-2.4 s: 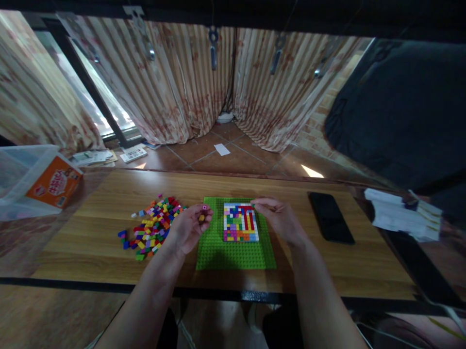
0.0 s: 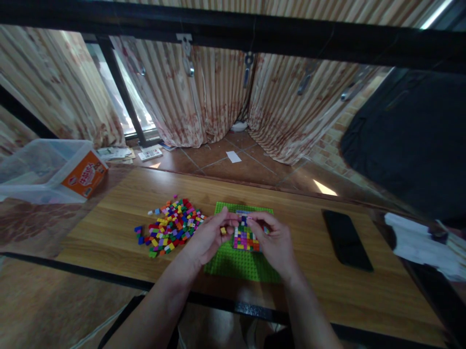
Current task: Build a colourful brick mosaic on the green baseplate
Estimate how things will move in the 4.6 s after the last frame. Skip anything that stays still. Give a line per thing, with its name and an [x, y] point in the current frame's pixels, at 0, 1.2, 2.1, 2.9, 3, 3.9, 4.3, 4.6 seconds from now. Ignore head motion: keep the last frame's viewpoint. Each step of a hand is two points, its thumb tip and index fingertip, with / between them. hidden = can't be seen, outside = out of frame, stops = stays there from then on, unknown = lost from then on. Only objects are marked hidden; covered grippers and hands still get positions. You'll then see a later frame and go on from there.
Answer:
small pink brick: [244, 217] [256, 220] hidden hidden hidden hidden hidden hidden
small yellow brick: [224, 231] hidden hidden [233, 220] [235, 221] [259, 222] stops
left hand: [231, 207]/[238, 219] [235, 223]/[234, 217] [236, 221]/[237, 217] [227, 210]/[240, 215] [227, 210]/[241, 215] [237, 220]/[236, 221] stops
right hand: [249, 221]/[245, 219] [258, 221]/[258, 218] [257, 222]/[258, 211] [234, 224]/[230, 222] [238, 221]/[233, 222] [262, 221]/[259, 224] [270, 216]/[267, 219] [262, 213]/[262, 210]

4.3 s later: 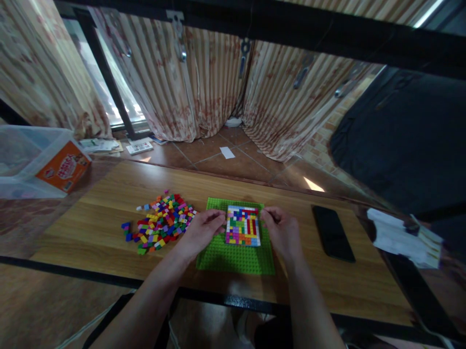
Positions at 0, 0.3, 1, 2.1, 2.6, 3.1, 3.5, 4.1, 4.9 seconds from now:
small white brick: hidden hidden hidden hidden hidden [218, 214] [226, 216] [262, 203] [257, 213]
left hand: [229, 217]/[228, 221] [229, 218]/[229, 220] [233, 225]/[235, 220] [193, 208]/[197, 210] [183, 217]/[185, 218] [216, 215]/[217, 217] [225, 218]/[226, 221] [220, 215]/[218, 217] [220, 216]/[218, 218]
right hand: [262, 211]/[259, 215] [254, 209]/[255, 206] [251, 211]/[249, 209] [256, 208]/[253, 210] [255, 208]/[254, 208] [233, 212]/[227, 207] [227, 216]/[220, 221] [264, 205]/[257, 205] [256, 213]/[256, 212]

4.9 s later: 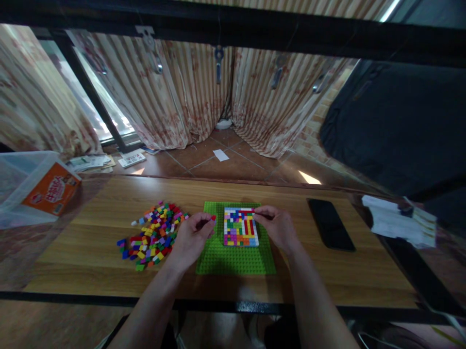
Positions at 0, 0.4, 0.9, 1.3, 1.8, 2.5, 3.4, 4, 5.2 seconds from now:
small red brick: [213, 218] [213, 218] [215, 218] [220, 221] [224, 223] [261, 208] [255, 214] [252, 213] hidden
left hand: [216, 222]/[215, 224] [216, 222]/[215, 225] [218, 223]/[217, 227] [223, 225]/[223, 228] [226, 227]/[227, 230] [224, 225]/[222, 227] [224, 227]/[222, 228] [224, 226]/[222, 228] [231, 228]/[231, 223]
right hand: [253, 214]/[252, 213] [255, 205]/[252, 206] [250, 208]/[246, 210] [254, 206]/[248, 206] [226, 222]/[219, 223] [261, 211]/[259, 210] [257, 214]/[255, 214] [252, 212]/[251, 213] [230, 226]/[226, 226]

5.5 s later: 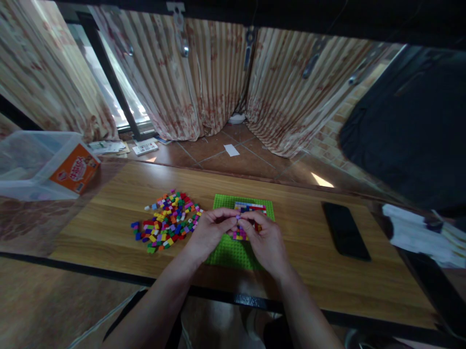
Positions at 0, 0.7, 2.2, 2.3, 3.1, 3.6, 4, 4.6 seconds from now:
small lavender brick: [238, 217] [254, 215] hidden hidden hidden hidden hidden hidden
left hand: [242, 220]/[242, 216] [229, 215]/[232, 213] [230, 219]/[233, 215] [229, 220]/[233, 215] [235, 215]/[241, 215] [235, 214]/[242, 217] [234, 215]/[238, 207] [238, 211]/[237, 209]
right hand: [241, 219]/[237, 221] [257, 215]/[256, 217] [255, 208]/[254, 203] [255, 208]/[254, 203] [261, 203]/[254, 203] [259, 205]/[254, 202] stops

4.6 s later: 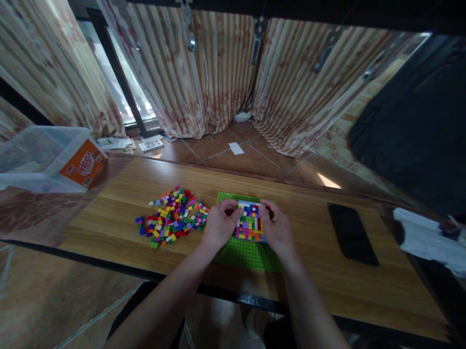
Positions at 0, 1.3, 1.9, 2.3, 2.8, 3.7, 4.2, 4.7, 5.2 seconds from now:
left hand: [241, 210]/[240, 207] [195, 210]/[206, 213] [198, 210]/[204, 213] [203, 205]/[207, 209] [234, 212]/[239, 215] [241, 214]/[240, 212] [243, 215]/[239, 212] [239, 209]/[238, 212] [241, 209]/[241, 214]
right hand: [261, 205]/[258, 202] [261, 206]/[257, 203] [262, 206]/[256, 202] [262, 206]/[256, 202] [262, 206]/[256, 202] [262, 206]/[256, 202] [261, 206]/[255, 203] [271, 203]/[264, 199] [265, 207]/[261, 203]

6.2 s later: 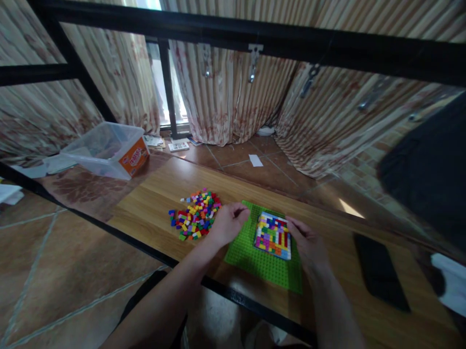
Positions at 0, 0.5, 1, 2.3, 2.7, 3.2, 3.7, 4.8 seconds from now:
small blue brick: hidden hidden hidden [213, 224] [210, 223] [267, 215] [293, 225] [289, 228]
left hand: [247, 211]/[248, 219] [214, 191]/[214, 195] [193, 187]/[195, 189] [194, 189]/[195, 192] [200, 192]/[201, 195] [231, 213]/[234, 217] [254, 224]/[258, 227] [259, 226]/[261, 224]

